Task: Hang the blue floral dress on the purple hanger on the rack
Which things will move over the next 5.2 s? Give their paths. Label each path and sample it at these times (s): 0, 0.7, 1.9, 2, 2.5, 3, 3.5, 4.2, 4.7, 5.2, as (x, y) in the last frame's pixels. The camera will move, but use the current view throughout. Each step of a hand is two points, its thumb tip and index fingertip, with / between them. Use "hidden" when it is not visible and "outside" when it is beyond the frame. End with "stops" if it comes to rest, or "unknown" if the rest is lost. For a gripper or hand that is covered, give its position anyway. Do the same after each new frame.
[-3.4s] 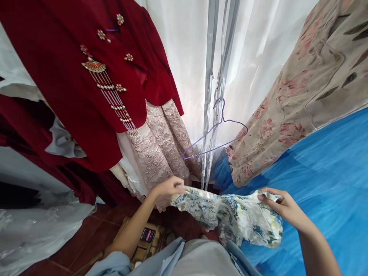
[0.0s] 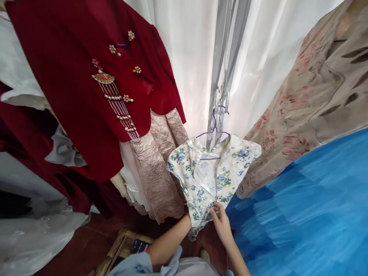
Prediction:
white dress with blue floral print: (208, 180) (210, 184) (204, 179) (205, 180) (219, 186) (218, 186) (209, 183) (208, 175) (206, 191) (224, 238)
right hand: (211, 209)/(213, 206) (206, 200)/(205, 205) (211, 132)/(209, 138) (211, 135)/(209, 142) (219, 145)/(216, 154) (219, 141)/(217, 148) (215, 145)/(214, 158) (202, 189)/(202, 198) (195, 200)/(196, 190) (234, 223)/(237, 229)

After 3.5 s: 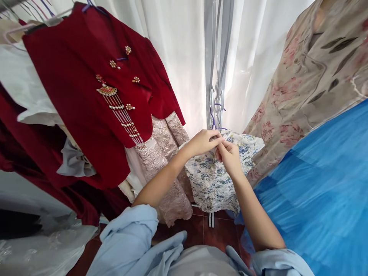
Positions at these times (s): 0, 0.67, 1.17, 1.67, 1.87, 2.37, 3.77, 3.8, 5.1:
white dress with blue floral print: (214, 176) (213, 171) (213, 187) (235, 229) (238, 221) (219, 197) (202, 169) (203, 170) hidden
purple wire hanger: (215, 128) (215, 128) (215, 128) (215, 128) (215, 128) (215, 128) (209, 133) (210, 133) hidden
left hand: (220, 138)/(220, 142) (204, 124)/(204, 127) unknown
right hand: (216, 141)/(216, 153) (208, 186)/(209, 194) (202, 196)/(202, 187) (243, 213)/(246, 219) (249, 201)/(252, 208) (243, 152)/(237, 150) (237, 150)/(236, 150) (238, 151)/(238, 150) (238, 239)/(229, 236)

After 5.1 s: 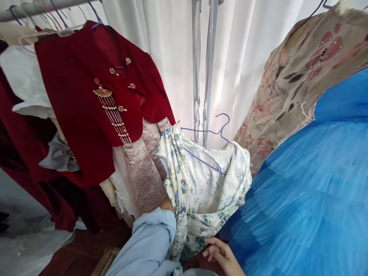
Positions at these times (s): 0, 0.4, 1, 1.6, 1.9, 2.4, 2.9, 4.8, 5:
white dress with blue floral print: hidden (190, 198) (195, 191) (196, 188) (185, 185) (193, 187) (189, 179) (185, 229) (199, 233)
right hand: (210, 247)/(203, 244) (205, 235)/(201, 236) (187, 213)/(190, 216) (189, 191)/(189, 196) (191, 142)/(191, 146) (195, 136)/(195, 142) (195, 141)/(197, 151) (189, 211)/(192, 216) (204, 210)/(205, 218)

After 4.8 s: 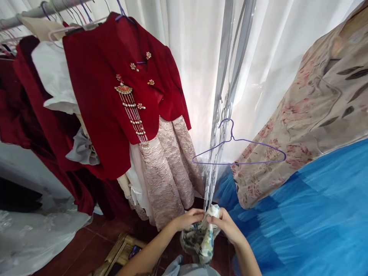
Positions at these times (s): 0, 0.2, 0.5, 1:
white dress with blue floral print: (201, 236) (217, 243) (233, 244) (233, 242)
left hand: (205, 217)/(208, 220) (205, 249)/(205, 247) (191, 234)/(185, 235) (179, 197)/(185, 196)
right hand: (206, 218)/(209, 223) (224, 221)/(225, 228) (265, 220)/(262, 218) (287, 228)/(279, 225)

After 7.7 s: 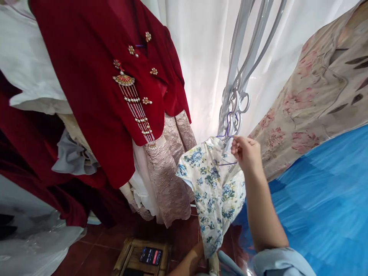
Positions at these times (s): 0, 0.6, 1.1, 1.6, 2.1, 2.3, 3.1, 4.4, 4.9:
white dress with blue floral print: (214, 192) (211, 190) (211, 189) (213, 187) (223, 172) (216, 168) (216, 178) (227, 175) (220, 171)
right hand: (233, 137)/(231, 147) (216, 186)/(217, 190) (215, 188)/(218, 196) (221, 188)/(222, 196) (220, 192)/(221, 200) (215, 194)/(220, 203) (221, 187)/(221, 193) (228, 152)/(229, 159) (216, 180)/(216, 185)

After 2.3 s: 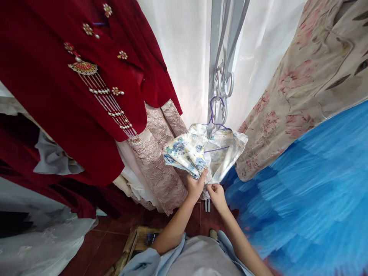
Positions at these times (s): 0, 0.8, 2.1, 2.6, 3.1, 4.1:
white dress with blue floral print: (206, 159) (208, 170) (213, 167) (208, 163) (206, 187) (233, 178)
left hand: (206, 170)/(204, 171) (209, 198)/(206, 190) (219, 132)/(220, 138) (189, 115)/(189, 120) (196, 157)/(195, 165) (193, 183)/(187, 188)
right hand: (205, 186)/(211, 194) (211, 178)/(211, 185) (215, 143)/(216, 150) (206, 172)/(207, 177) (195, 186)/(196, 178) (263, 144)/(261, 145)

